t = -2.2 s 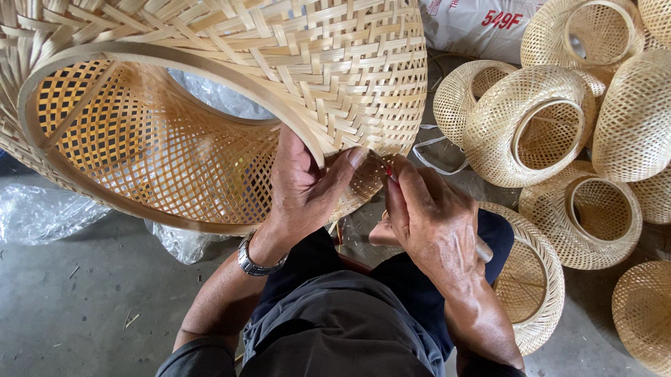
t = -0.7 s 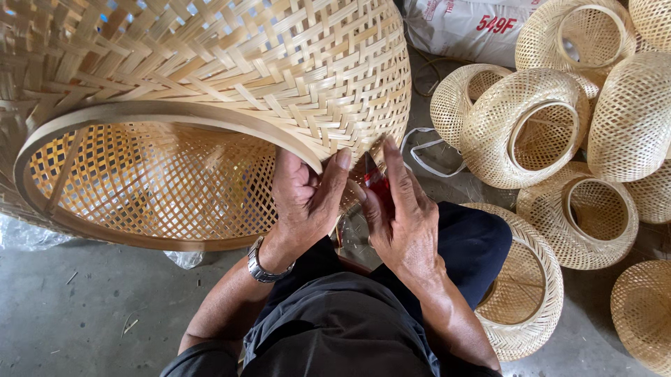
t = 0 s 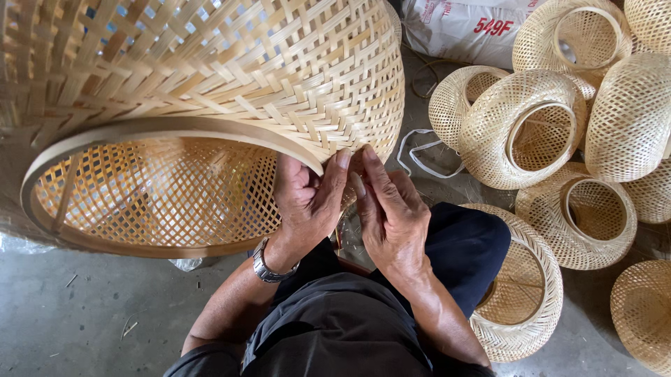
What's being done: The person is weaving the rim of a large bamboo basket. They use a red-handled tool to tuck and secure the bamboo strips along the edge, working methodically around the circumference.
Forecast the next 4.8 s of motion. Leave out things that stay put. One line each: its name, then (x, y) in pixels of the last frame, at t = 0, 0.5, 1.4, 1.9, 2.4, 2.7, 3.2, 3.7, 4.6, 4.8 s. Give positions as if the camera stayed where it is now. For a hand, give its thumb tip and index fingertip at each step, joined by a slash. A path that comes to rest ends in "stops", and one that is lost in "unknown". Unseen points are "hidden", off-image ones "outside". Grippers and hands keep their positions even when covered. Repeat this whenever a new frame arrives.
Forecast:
large woven bamboo basket: (199, 115) (189, 120) (172, 123) (170, 111) (169, 119) (167, 120) (173, 111) (163, 107) (200, 124) (203, 123)
red-handled tool: (371, 184) (371, 183) (394, 191) (405, 195) (345, 161) (344, 160) (377, 171) (406, 181) (376, 178) (376, 176)
left hand: (342, 159)/(325, 137) (333, 154)/(317, 138) (335, 145)/(314, 129) (305, 134)/(258, 96) (318, 143)/(287, 121) (317, 142)/(286, 116) (325, 143)/(298, 115) (292, 97)/(289, 121) (336, 141)/(302, 104) (336, 145)/(304, 105)
right hand: (357, 184)/(370, 148) (364, 191)/(384, 150) (351, 171)/(358, 138) (398, 157)/(416, 124) (338, 168)/(357, 115) (338, 170)/(344, 131) (366, 160)/(365, 135) (421, 144)/(399, 142) (385, 182)/(389, 166) (387, 184)/(390, 165)

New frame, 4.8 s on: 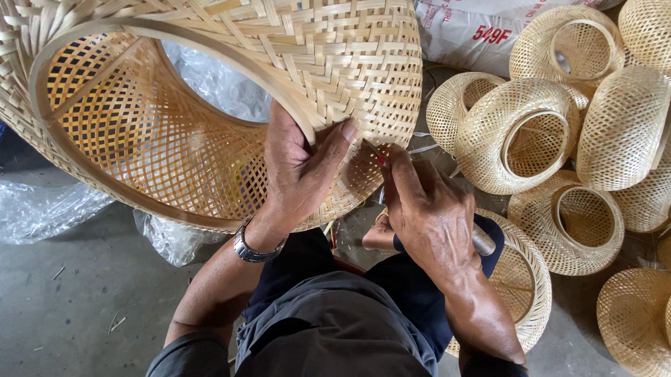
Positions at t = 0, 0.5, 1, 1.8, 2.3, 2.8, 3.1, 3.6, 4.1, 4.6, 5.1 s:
red-handled tool: (383, 162) (383, 160) (383, 170) (386, 161) (385, 159) (398, 181) (388, 168) (388, 165) (390, 167) (389, 173) (389, 167)
left hand: (347, 128)/(318, 88) (351, 125)/(322, 88) (345, 127)/(315, 91) (353, 134)/(328, 94) (352, 134)/(329, 102) (348, 140)/(330, 109) (355, 145)/(335, 111) (356, 145)/(338, 111) (356, 142)/(336, 112) (356, 141)/(335, 108) (358, 141)/(339, 118)

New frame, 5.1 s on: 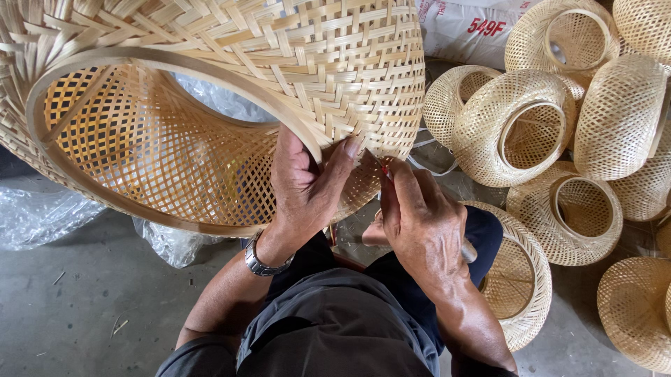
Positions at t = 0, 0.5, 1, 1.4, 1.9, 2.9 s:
red-handled tool: (385, 169) (386, 169) (385, 168) (395, 189) (408, 178) (401, 176)
right hand: (387, 177)/(395, 163) (395, 176)/(403, 166) (391, 169)/(398, 158) (390, 181)/(390, 173) (381, 174)/(390, 157) (370, 175)/(381, 146)

